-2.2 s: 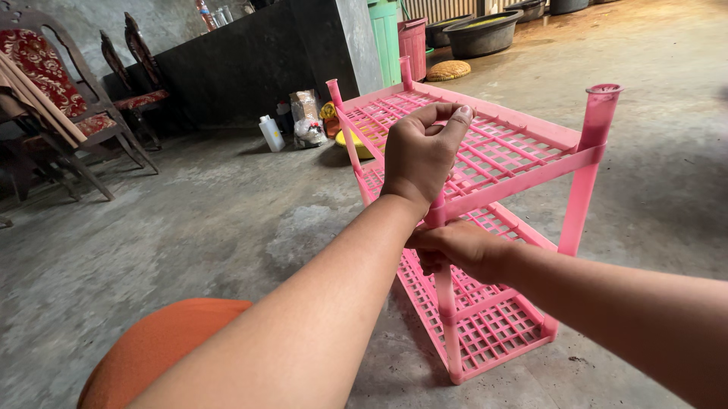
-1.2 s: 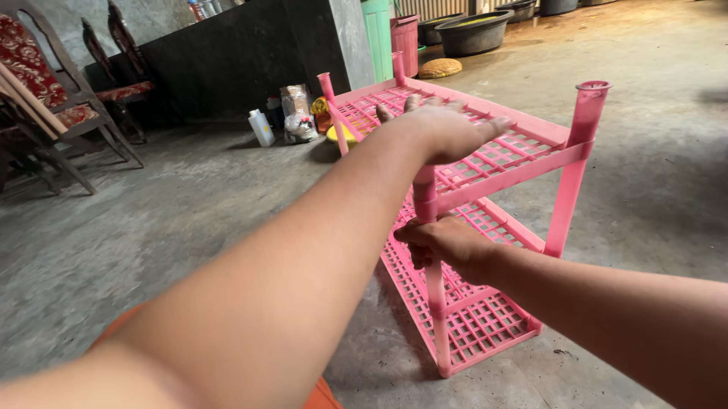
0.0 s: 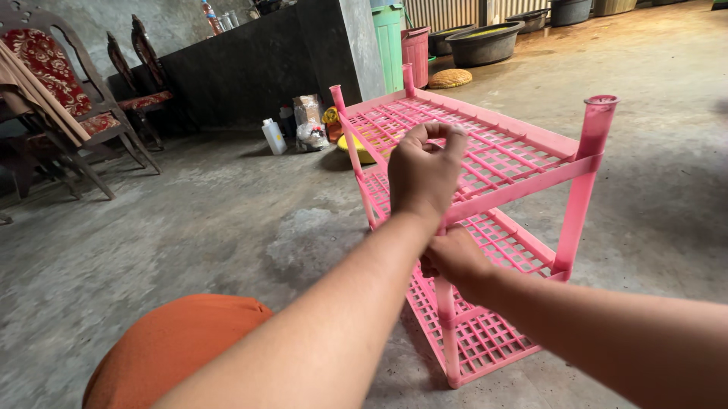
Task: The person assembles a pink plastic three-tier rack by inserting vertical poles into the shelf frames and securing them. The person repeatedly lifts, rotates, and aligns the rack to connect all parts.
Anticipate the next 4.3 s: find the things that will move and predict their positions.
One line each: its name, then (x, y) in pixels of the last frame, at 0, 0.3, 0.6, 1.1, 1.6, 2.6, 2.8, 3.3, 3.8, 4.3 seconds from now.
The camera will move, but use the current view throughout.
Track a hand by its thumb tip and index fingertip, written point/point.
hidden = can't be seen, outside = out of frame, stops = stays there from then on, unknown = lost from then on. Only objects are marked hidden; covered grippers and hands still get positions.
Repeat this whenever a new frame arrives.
left hand: (461, 131)/(456, 139) (461, 134)/(463, 142) (450, 151)/(465, 146) (453, 147)/(469, 155) (454, 144)/(458, 145) (456, 148)/(462, 159) (457, 148)/(461, 156) (453, 149)/(461, 154) (457, 146)/(460, 151) (456, 152)/(463, 157)

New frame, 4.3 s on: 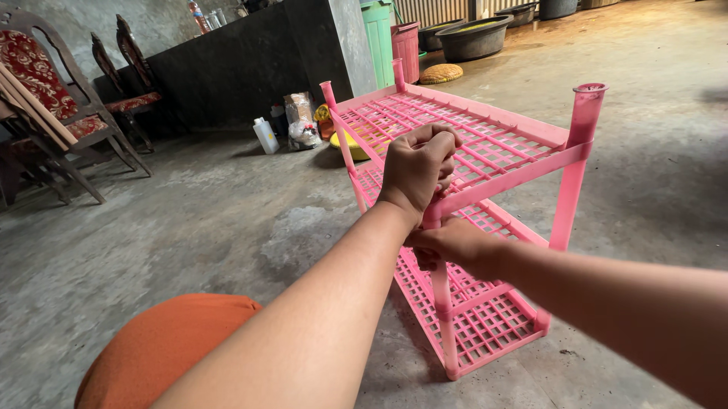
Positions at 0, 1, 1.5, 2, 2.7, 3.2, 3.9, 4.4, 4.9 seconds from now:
pink plastic three-tier rack: (455, 203) (453, 201) (453, 203) (453, 207) (452, 205) (444, 199) (470, 168) (442, 191) (428, 203)
left hand: (451, 139)/(458, 145) (447, 139)/(455, 143) (450, 142)/(458, 146) (451, 143)/(458, 149) (452, 143)/(459, 147) (396, 134)/(392, 119) (253, 153)/(234, 155) (249, 109)/(257, 132) (406, 68)/(377, 95)
right hand: (405, 240)/(418, 250) (401, 239)/(417, 250) (400, 240)/(417, 250) (403, 241)/(416, 252) (406, 237)/(415, 248) (449, 139)/(459, 161) (444, 168)/(452, 163) (561, 33)/(575, 23) (441, 196)/(438, 173)

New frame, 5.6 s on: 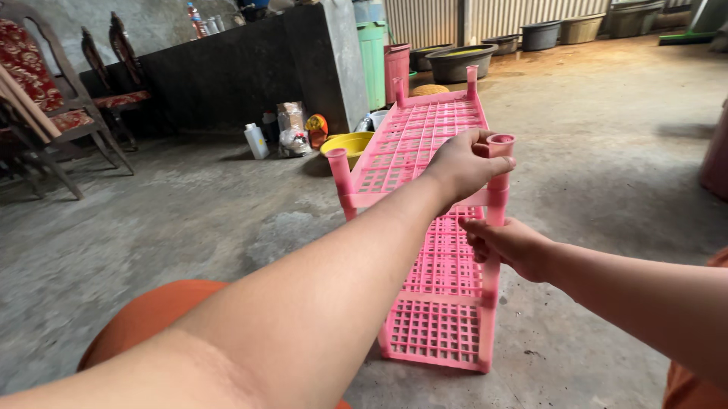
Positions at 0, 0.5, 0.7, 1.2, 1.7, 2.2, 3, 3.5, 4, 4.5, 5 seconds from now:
pink plastic three-tier rack: (438, 233) (448, 249) (445, 241) (441, 240) (437, 239) (425, 234) (417, 218) (415, 225) (421, 220) (423, 223) (424, 227)
left hand: (517, 160)/(500, 141) (526, 132)/(514, 150) (529, 135)/(516, 150) (530, 158)/(513, 161) (510, 198)/(494, 190) (498, 193)/(487, 188) (454, 169)/(450, 162) (448, 177)/(444, 170) (444, 178)/(439, 168) (447, 180)/(442, 171) (454, 177)/(446, 167)
right hand: (463, 222)/(474, 238) (455, 227)/(468, 236) (461, 226)/(468, 240) (471, 256)/(467, 259) (419, 125)/(420, 114) (417, 109)/(421, 107) (432, 137)/(416, 130) (392, 123)/(391, 138) (392, 141)/(397, 147) (387, 142)/(386, 143) (401, 113)/(391, 121)

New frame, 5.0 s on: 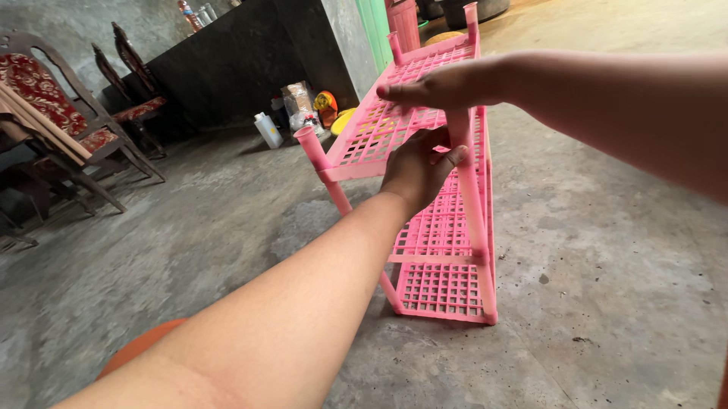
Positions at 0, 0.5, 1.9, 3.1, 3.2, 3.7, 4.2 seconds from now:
left hand: (463, 152)/(455, 140) (463, 151)/(457, 140) (466, 144)/(461, 132) (432, 159)/(435, 138) (433, 159)/(434, 137) (428, 161)/(433, 136) (425, 161)/(432, 137)
right hand: (384, 85)/(381, 93) (397, 109)/(405, 106) (399, 66)/(392, 78) (429, 84)/(448, 87) (425, 90)/(451, 90) (427, 79)/(448, 94) (431, 89)/(446, 96)

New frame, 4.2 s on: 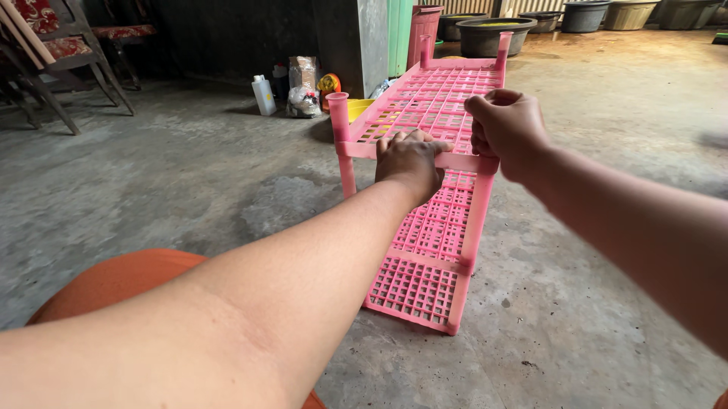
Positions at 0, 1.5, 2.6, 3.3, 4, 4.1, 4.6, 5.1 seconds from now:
pink plastic three-tier rack: (439, 209) (448, 195) (422, 186) (424, 181) (416, 186) (420, 182) (422, 185) (418, 189)
left hand: (438, 167)/(448, 147) (488, 40)/(459, 49) (540, 167)/(524, 146) (540, 159)/(516, 151) (515, 221)/(494, 147) (517, 220)/(493, 146) (517, 206)/(494, 144) (510, 209)/(489, 146)
right hand: (465, 102)/(478, 112) (562, 65)/(564, 82) (451, 129)/(425, 109) (455, 49)/(465, 38) (476, 107)/(490, 113) (475, 107)/(499, 123) (481, 111)/(500, 121) (480, 110)/(492, 126)

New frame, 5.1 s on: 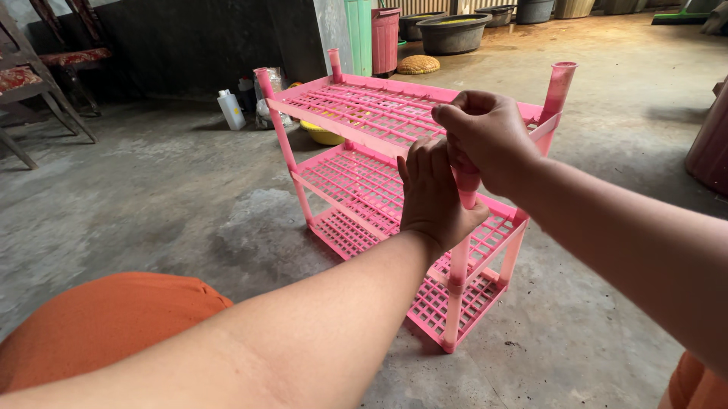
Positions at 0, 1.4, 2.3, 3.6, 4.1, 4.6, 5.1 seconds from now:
pink plastic three-tier rack: (387, 191) (389, 183) (390, 187) (384, 188) (411, 180) (432, 194) (428, 199)
left hand: (478, 202)/(451, 143) (480, 206)/(454, 144) (477, 206)/(452, 147) (478, 212)/(412, 160) (506, 128)/(502, 151) (517, 94)/(491, 125) (504, 108)/(480, 135)
right hand: (437, 108)/(450, 123) (436, 115)/(462, 127) (434, 117)/(457, 132) (538, 86)/(541, 79) (436, 228)/(437, 228) (440, 191)/(470, 210) (438, 207)/(469, 214)

